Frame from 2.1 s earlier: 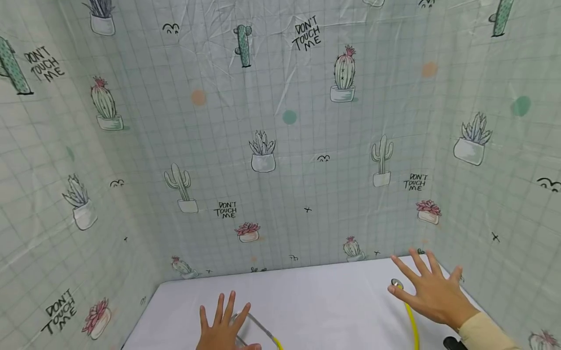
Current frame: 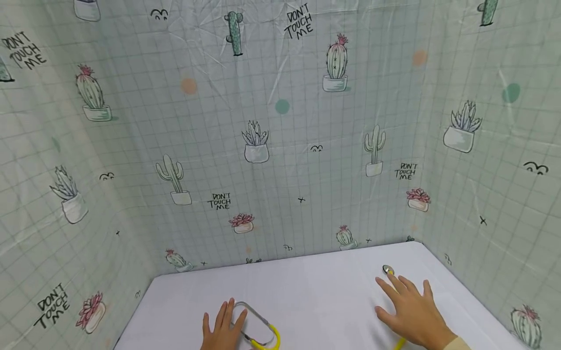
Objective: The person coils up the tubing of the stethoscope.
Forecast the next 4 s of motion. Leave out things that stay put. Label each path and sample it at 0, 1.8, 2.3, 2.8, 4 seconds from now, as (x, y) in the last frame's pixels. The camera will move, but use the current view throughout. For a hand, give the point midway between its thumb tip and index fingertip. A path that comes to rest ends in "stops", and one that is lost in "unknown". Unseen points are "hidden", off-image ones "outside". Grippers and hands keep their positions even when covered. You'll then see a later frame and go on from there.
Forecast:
yellow stethoscope: (277, 336) (277, 336) (409, 312) (287, 340) (306, 349)

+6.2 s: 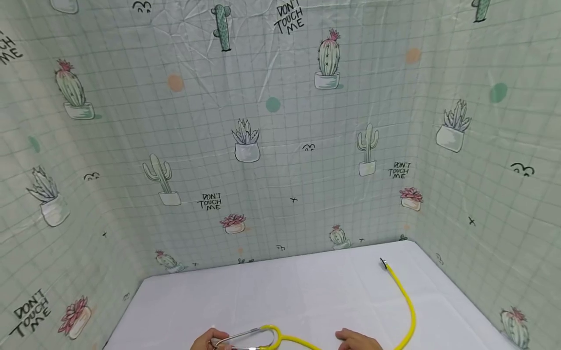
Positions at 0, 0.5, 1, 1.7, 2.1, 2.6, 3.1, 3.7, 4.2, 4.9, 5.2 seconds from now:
yellow stethoscope: (298, 340) (300, 338) (307, 334) (313, 326) (313, 322) (316, 307) (316, 299) (320, 299) (326, 300) (329, 315) (327, 308)
left hand: (235, 339) (237, 337) (242, 336) (248, 330) (244, 328) (247, 326) (254, 324) (264, 323) (273, 327) (290, 329) (290, 324)
right hand: outside outside (335, 337) (338, 329) (337, 326) (334, 316) (333, 313) (330, 297) (335, 290) (322, 296) (318, 296)

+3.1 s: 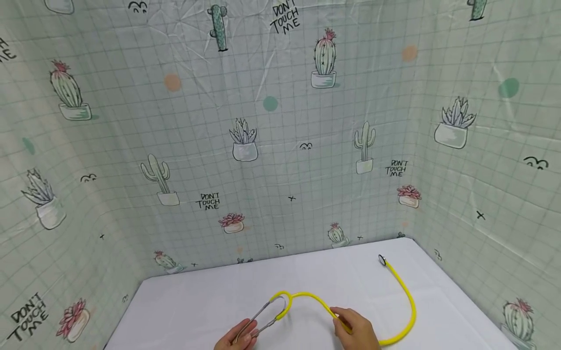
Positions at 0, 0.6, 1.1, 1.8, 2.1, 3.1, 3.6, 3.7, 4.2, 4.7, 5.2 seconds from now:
yellow stethoscope: (316, 297) (319, 297) (325, 298) (328, 313) (326, 306) (333, 295) (323, 288) (317, 286) (305, 295) (298, 307) (309, 311)
left hand: (253, 323) (264, 322) (273, 326) (289, 327) (289, 323) (293, 307) (284, 299) (280, 297) (271, 299) (265, 300) (275, 308)
right hand: (332, 311) (329, 295) (334, 288) (321, 294) (317, 295) (314, 299) (310, 309) (309, 311) (310, 320) (317, 319) (319, 301)

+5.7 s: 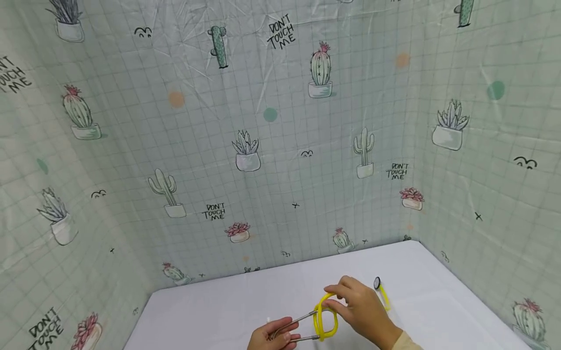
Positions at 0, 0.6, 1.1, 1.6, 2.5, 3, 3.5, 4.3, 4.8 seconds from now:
yellow stethoscope: (320, 319) (322, 321) (325, 327) (320, 316) (307, 306) (313, 308) (311, 309) (306, 300) (307, 304)
left hand: (293, 321) (298, 328) (301, 328) (296, 320) (284, 312) (289, 311) (290, 313) (286, 304) (287, 307)
right hand: (325, 297) (326, 298) (324, 307) (322, 315) (327, 323) (335, 330) (325, 330) (327, 317) (331, 304)

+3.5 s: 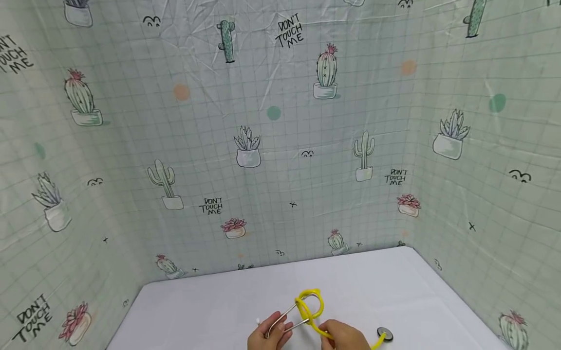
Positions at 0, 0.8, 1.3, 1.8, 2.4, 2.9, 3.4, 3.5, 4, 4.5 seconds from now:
yellow stethoscope: (306, 310) (302, 301) (302, 305) (305, 310) (313, 318) (319, 328) (321, 328) (321, 328) (314, 319) (302, 299)
left hand: (284, 313) (281, 304) (281, 307) (286, 311) (294, 317) (300, 322) (300, 323) (301, 322) (295, 314) (287, 302)
right hand: (320, 331) (322, 318) (327, 306) (328, 292) (321, 292) (319, 289) (319, 292) (318, 294) (319, 304) (317, 307)

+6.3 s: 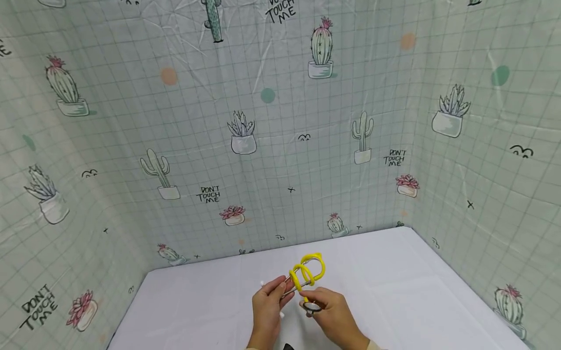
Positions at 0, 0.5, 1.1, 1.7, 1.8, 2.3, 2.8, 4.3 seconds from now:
yellow stethoscope: (302, 276) (304, 274) (309, 273) (308, 275) (308, 274) (306, 274) (305, 275) (295, 296)
left hand: (287, 276) (291, 275) (294, 272) (295, 276) (295, 276) (292, 275) (293, 276) (281, 295)
right hand: (301, 295) (304, 288) (303, 291) (315, 273) (318, 270) (318, 267) (320, 272) (314, 293)

